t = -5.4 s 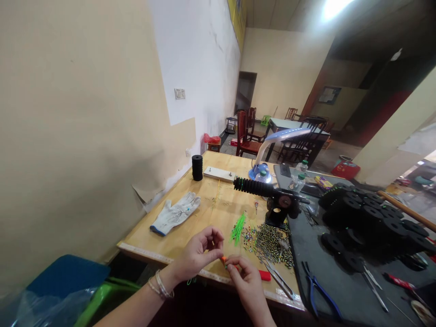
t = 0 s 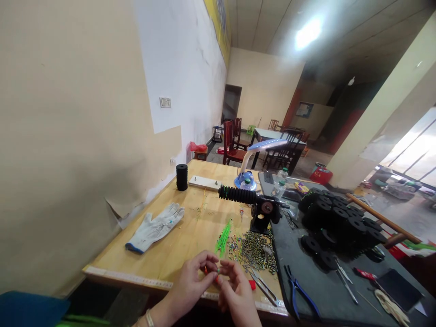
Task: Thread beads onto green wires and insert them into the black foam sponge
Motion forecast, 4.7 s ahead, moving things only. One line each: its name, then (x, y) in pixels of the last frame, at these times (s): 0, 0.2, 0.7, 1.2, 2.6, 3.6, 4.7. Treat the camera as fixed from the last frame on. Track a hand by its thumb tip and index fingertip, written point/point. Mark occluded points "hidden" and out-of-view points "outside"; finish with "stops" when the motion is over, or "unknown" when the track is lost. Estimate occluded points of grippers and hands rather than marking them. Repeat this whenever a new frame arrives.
orange needle tool: (206, 271) (206, 271) (206, 271) (206, 271) hidden (201, 263) (203, 275)
thin green line with bead: (218, 268) (216, 272) (217, 279) (220, 271) (213, 276) (192, 262) (203, 271)
left hand: (216, 273)/(218, 265) (213, 273)/(215, 266) (216, 280)/(214, 284) (212, 270)/(210, 277) (215, 275)/(210, 281) (195, 260)/(191, 266) (207, 266)/(201, 274)
right hand: (220, 274)/(220, 264) (218, 273)/(218, 280) (219, 280)/(218, 289) (230, 271)/(229, 282) (214, 271)/(216, 283) (214, 267)/(211, 273) (210, 284)/(205, 279)

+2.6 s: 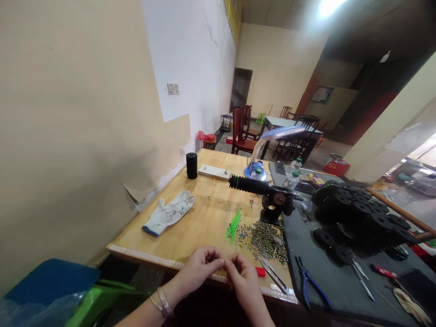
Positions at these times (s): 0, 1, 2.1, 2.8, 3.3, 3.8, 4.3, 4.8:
orange needle tool: hidden (215, 252) (220, 267) (224, 264) (223, 266) (230, 265) (233, 261) (232, 260)
thin green line with bead: (225, 262) (205, 247) (215, 257) (219, 258) (218, 260) (222, 260) (226, 255) (225, 255)
left hand: (227, 261)/(221, 266) (207, 246)/(204, 251) (219, 253)/(213, 259) (221, 256)/(216, 263) (220, 260)/(214, 264) (224, 260)/(218, 262) (225, 256)/(226, 263) (229, 252)/(222, 260)
right hand: (226, 258)/(227, 268) (225, 253)/(222, 258) (222, 269)/(217, 264) (227, 268)/(220, 262) (226, 272)/(220, 263) (233, 273)/(223, 267) (231, 265)/(225, 259) (231, 264)/(227, 264)

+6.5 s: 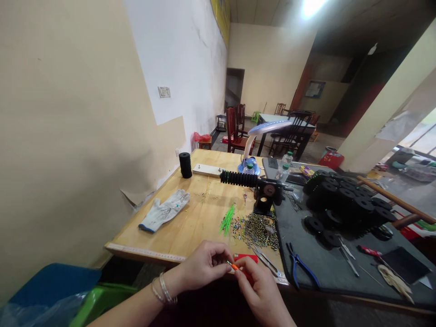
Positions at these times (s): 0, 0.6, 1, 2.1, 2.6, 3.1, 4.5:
orange needle tool: (235, 267) (227, 258) (221, 246) stops
blue-handled pliers: (298, 263) (298, 263) (298, 263) (295, 265) (270, 265) (242, 265) (294, 258)
thin green line with bead: (230, 263) (225, 256) (217, 251) (220, 242) (226, 243) (227, 244) (220, 248)
left hand: (233, 267)/(234, 268) (226, 258)/(221, 261) (218, 250)/(214, 256) (224, 241)/(219, 250) (229, 241)/(224, 248) (230, 245)/(227, 247) (223, 247)/(219, 254)
right hand: (236, 270)/(233, 276) (234, 266)/(229, 272) (226, 255)/(221, 246) (286, 267)/(288, 258) unknown

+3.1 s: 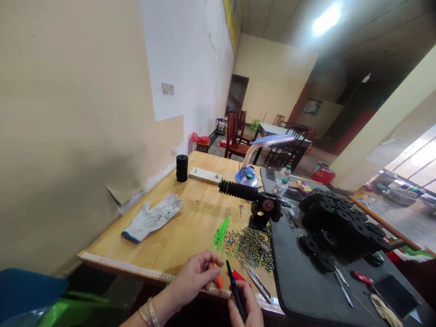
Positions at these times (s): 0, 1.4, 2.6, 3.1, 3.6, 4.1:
blue-handled pliers: (236, 291) (291, 285) (295, 284) stops
metal thread snips: (258, 283) (258, 283) (224, 279) (222, 277) (229, 278) (261, 278)
thin green line with bead: (222, 266) (213, 269) (216, 270) (217, 270) (218, 274) (215, 269)
left hand: (226, 269)/(221, 269) (216, 268)/(211, 277) (219, 267)/(213, 273) (220, 269)/(216, 276) (221, 273)/(216, 284) (217, 267)/(214, 276)
right hand: (228, 296)/(229, 290) (284, 285)/(290, 278) (222, 284)/(217, 288) (223, 281)/(219, 295) (231, 279)/(226, 296) (257, 280)/(258, 281)

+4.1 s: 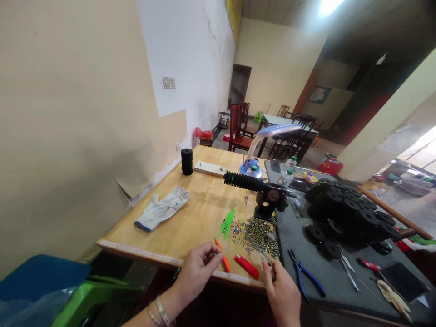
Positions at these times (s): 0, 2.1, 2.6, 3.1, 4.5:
orange needle tool: (223, 258) (223, 258) (223, 258) (223, 258) (221, 248)
red lighter: (247, 266) hidden (238, 268) (238, 267) hidden

